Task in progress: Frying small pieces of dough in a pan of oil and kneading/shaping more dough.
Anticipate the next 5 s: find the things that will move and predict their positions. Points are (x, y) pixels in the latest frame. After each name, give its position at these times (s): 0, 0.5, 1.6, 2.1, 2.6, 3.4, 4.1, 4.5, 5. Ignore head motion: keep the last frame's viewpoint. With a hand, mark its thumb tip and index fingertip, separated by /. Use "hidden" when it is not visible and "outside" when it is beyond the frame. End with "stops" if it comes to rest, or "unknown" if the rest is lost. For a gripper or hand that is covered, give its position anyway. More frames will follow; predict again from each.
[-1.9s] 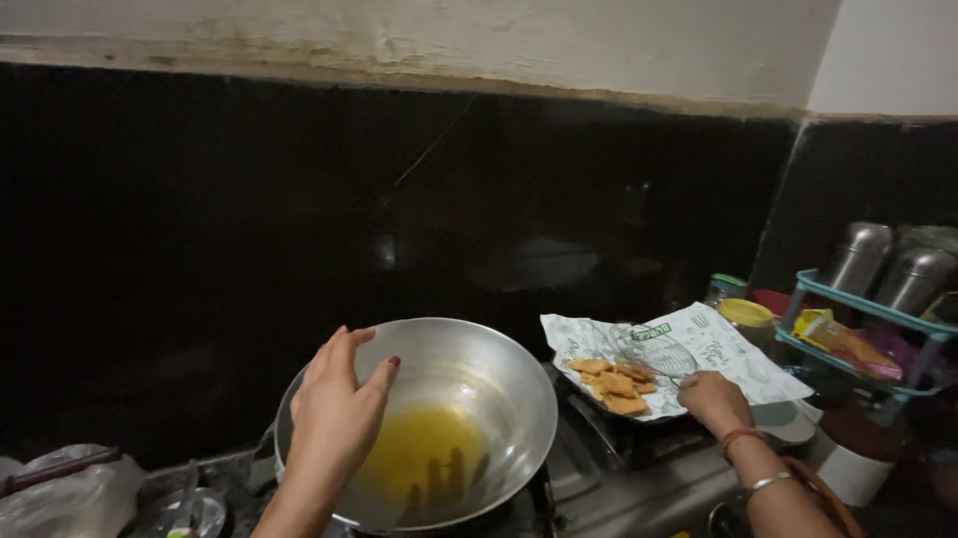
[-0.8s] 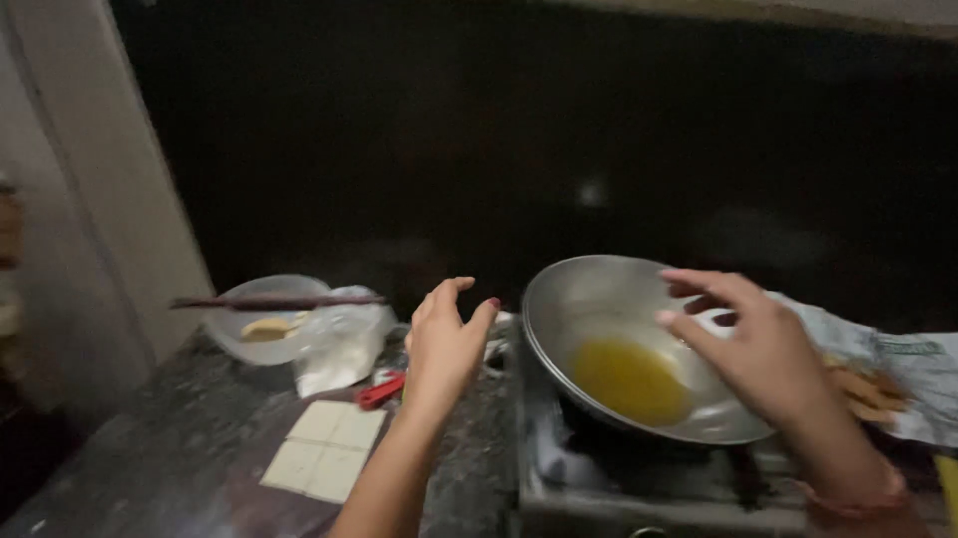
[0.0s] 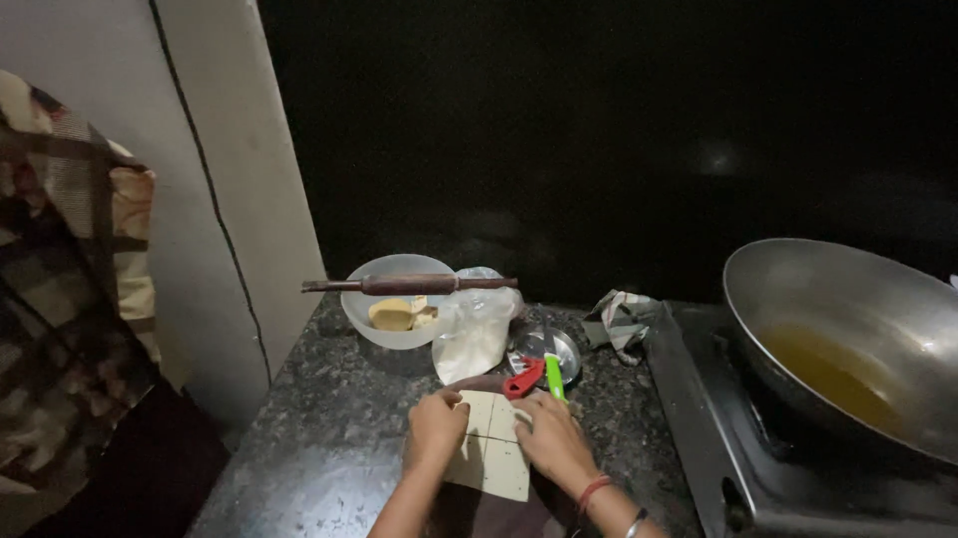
square piece of dough: (507, 418) (514, 425) (557, 409) (809, 323) (900, 379) (859, 402) stops
square piece of dough: (476, 411) (478, 418) (500, 392) (659, 340) (837, 358) (855, 375) (866, 364) (839, 369) (825, 358)
left hand: (464, 404)/(457, 397) (479, 406)/(467, 401) (495, 370)/(501, 360) (671, 302)/(673, 292) (853, 323)/(848, 315) (870, 351)/(869, 335) (880, 328)/(867, 318) (837, 300)/(820, 287) (810, 300)/(795, 293)
right hand: (515, 427)/(513, 405) (531, 413)/(532, 403) (574, 394)/(564, 381) (831, 291)/(806, 277) (893, 357)/(866, 344) (861, 356)/(845, 348) (893, 345)/(862, 333) (845, 352)/(831, 341) (836, 337)/(829, 328)

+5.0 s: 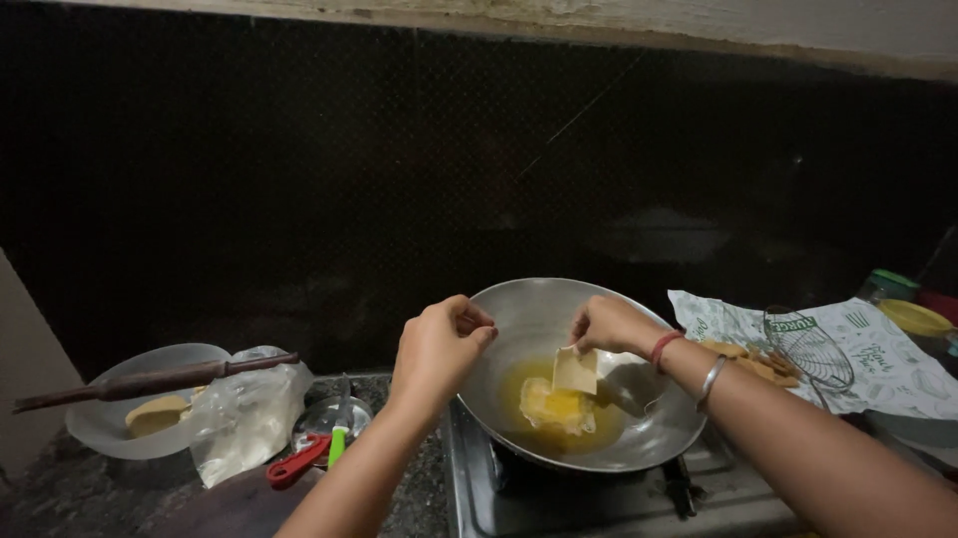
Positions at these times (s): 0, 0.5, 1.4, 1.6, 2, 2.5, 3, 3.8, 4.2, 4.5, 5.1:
square piece of dough: (575, 371) (575, 364) (556, 388) (551, 395) stops
left hand: (489, 331)/(485, 325) (467, 331)/(466, 325) (352, 380)/(351, 377) (283, 440)/(283, 440) outside/(248, 531) outside/(245, 535) outside outside/(271, 517) outside/(270, 516) (279, 535)/(286, 509) (276, 537)/(275, 523)
right hand: (577, 349)/(574, 342) (591, 336)/(584, 330) (421, 379)/(424, 351) (325, 480)/(333, 439) outside/(309, 520) outside outside outside/(316, 535) outside (337, 526)/(335, 523) (330, 531)/(331, 530)

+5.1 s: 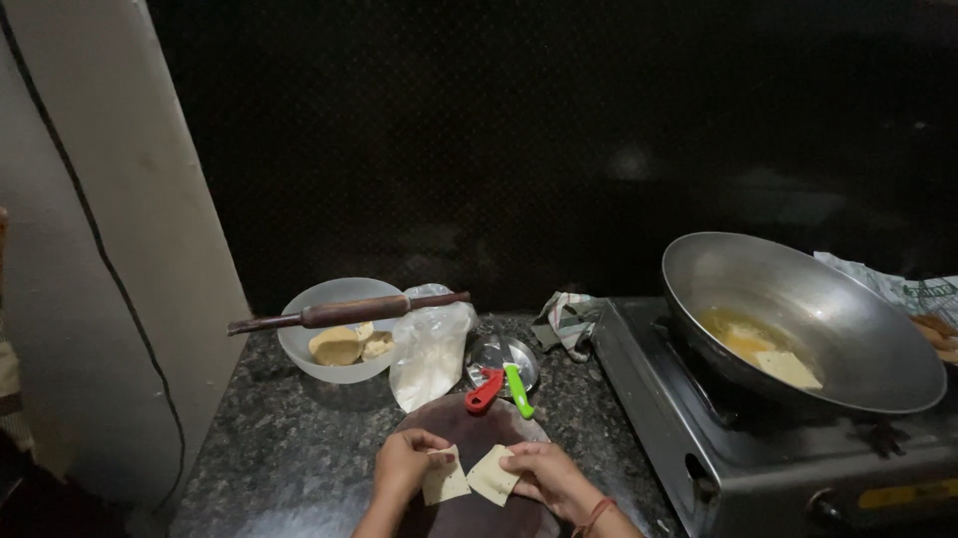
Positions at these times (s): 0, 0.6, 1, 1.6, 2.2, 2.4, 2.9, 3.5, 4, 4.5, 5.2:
square piece of dough: (494, 474) (492, 472) (507, 459) (519, 443) (794, 289) (833, 295) (800, 321) (775, 326) (765, 326) (707, 371) (707, 371)
square piece of dough: (445, 477) (445, 476) (447, 473) (503, 422) (777, 288) (834, 279) (946, 276) outside outside outside (920, 282)
left hand: (447, 462)/(440, 450) (447, 460)/(445, 453) (446, 454)/(444, 448) (473, 408)/(471, 391) (704, 274)/(696, 257) (748, 269)/(740, 259) (774, 284)/(771, 269) (768, 286)/(765, 270) (766, 287)/(760, 273) (762, 285)/(758, 272) (761, 263)/(756, 245)
right hand: (505, 457)/(499, 458) (499, 459)/(499, 460) (510, 451)/(514, 435) (536, 428)/(511, 409) (802, 277)/(768, 254) (830, 281)/(802, 264) (801, 304)/(770, 295) (787, 312)/(756, 304) (778, 310)/(744, 304) (778, 301)/(747, 295) (759, 280)/(728, 259)

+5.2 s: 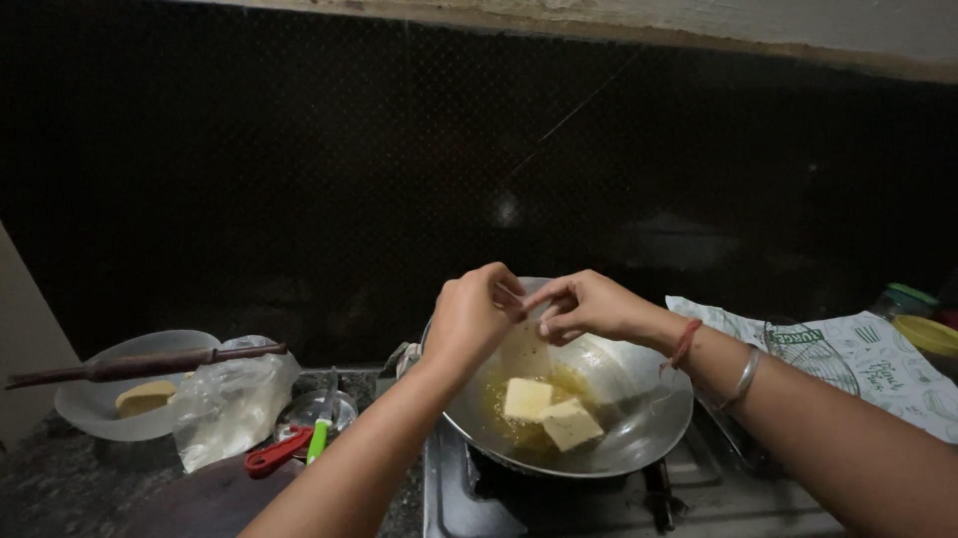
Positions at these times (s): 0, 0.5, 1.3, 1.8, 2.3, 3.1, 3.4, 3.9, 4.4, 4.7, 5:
wire skimmer with yellow handle: (819, 377) (819, 377) (819, 377) (819, 377) (819, 377) (819, 377) (819, 377) (819, 377) (819, 377) (818, 405) (812, 411)
square piece of dough: (524, 348) (556, 357) hidden hidden hidden hidden hidden hidden hidden hidden hidden
left hand: (517, 314)/(517, 294) (499, 314)/(494, 300) (489, 318)/(483, 306) (421, 307)/(431, 300) (279, 341)/(290, 332) (351, 342)/(364, 304) (448, 347)/(452, 313) (561, 349)/(549, 324) (534, 350)/(517, 330) stops
right hand: (542, 329)/(526, 306) (557, 337)/(549, 332) (580, 323)/(576, 319) (527, 307)/(526, 296) (317, 376)/(325, 332) (366, 354)/(416, 290) (566, 358)/(605, 315) (731, 380)/(757, 354) (756, 412)/(777, 392) (768, 426)/(767, 396) (775, 427)/(776, 402)

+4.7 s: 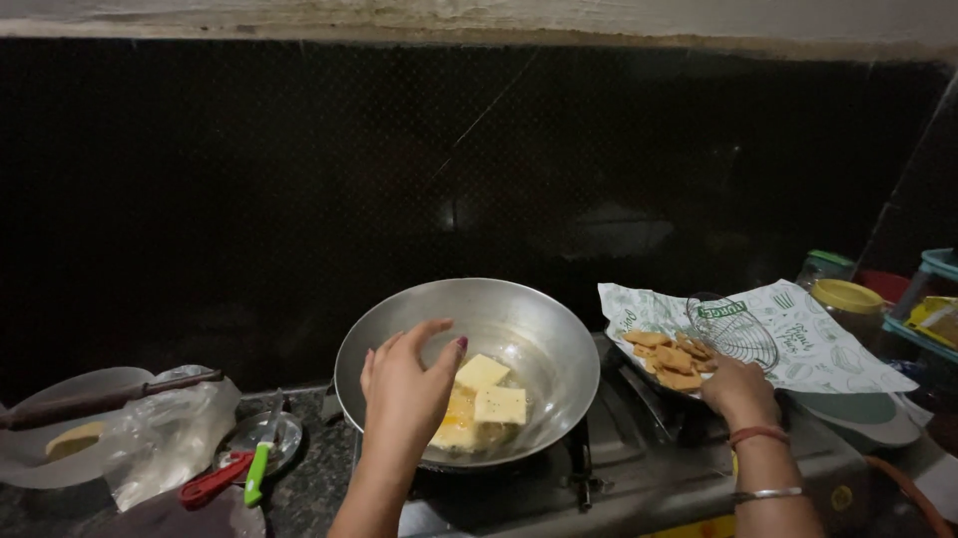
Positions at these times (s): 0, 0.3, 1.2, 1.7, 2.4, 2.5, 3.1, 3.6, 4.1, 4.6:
wire skimmer with yellow handle: (730, 363) (730, 369) (635, 299) (576, 335) (562, 376) (567, 378) (547, 384) (545, 385) (538, 381) (548, 383)
left hand: (464, 345)/(448, 328) (466, 341)/(450, 324) (447, 339)/(440, 327) (429, 343)/(427, 336) (419, 343)/(413, 332) (420, 342)/(413, 337) (417, 349)/(414, 344) stops
right hand: (710, 387)/(709, 360) (718, 387)/(719, 364) (642, 310)/(629, 283) (588, 342)/(570, 324) (574, 423)/(547, 376) (577, 417)/(555, 372) (566, 428)/(538, 383) (568, 432)/(537, 387) (563, 418)/(535, 378) (568, 426)/(537, 377)

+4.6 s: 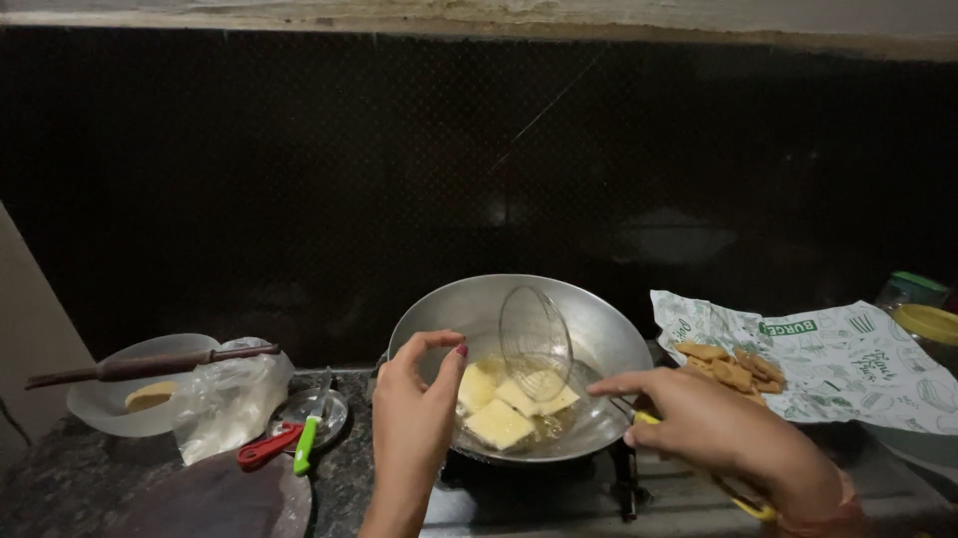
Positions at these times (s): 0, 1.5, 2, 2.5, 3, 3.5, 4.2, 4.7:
wire skimmer with yellow handle: (606, 395) (596, 395) (612, 395) (613, 381) (588, 384) (590, 381) (593, 386) (596, 377)
left hand: (464, 347)/(457, 343) (466, 351)/(459, 348) (462, 354)/(457, 345) (462, 349)/(456, 351) (455, 355)/(452, 348) (453, 351)/(449, 345) (448, 360)/(448, 350) (456, 354)/(453, 348)
right hand: (615, 440)/(584, 386) (612, 430)/(582, 389) (623, 440)/(590, 389) (621, 415)/(594, 371) (594, 416)/(565, 375) (596, 412)/(571, 374) (604, 422)/(573, 383) (610, 425)/(583, 384)

